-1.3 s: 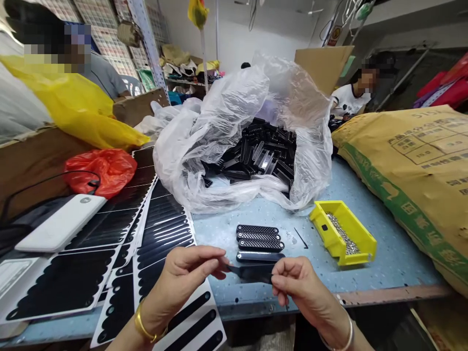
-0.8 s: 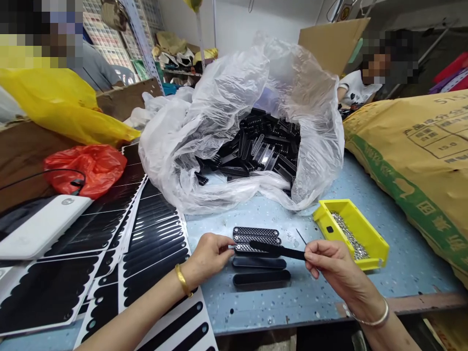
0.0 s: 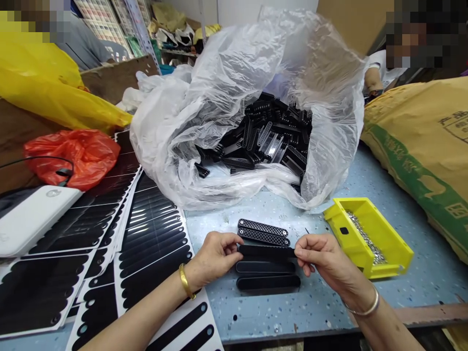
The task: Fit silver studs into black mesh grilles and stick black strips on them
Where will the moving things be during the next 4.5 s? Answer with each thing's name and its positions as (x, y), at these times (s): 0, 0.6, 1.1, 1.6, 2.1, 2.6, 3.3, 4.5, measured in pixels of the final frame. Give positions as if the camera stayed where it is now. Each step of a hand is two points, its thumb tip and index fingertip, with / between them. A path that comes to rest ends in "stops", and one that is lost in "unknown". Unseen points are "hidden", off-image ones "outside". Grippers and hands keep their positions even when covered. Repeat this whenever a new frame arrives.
left hand: (239, 255)/(246, 250) (242, 254)/(247, 250) (241, 254)/(247, 250) (242, 255)/(247, 250) (242, 255)/(247, 250) (244, 245)/(245, 251) stops

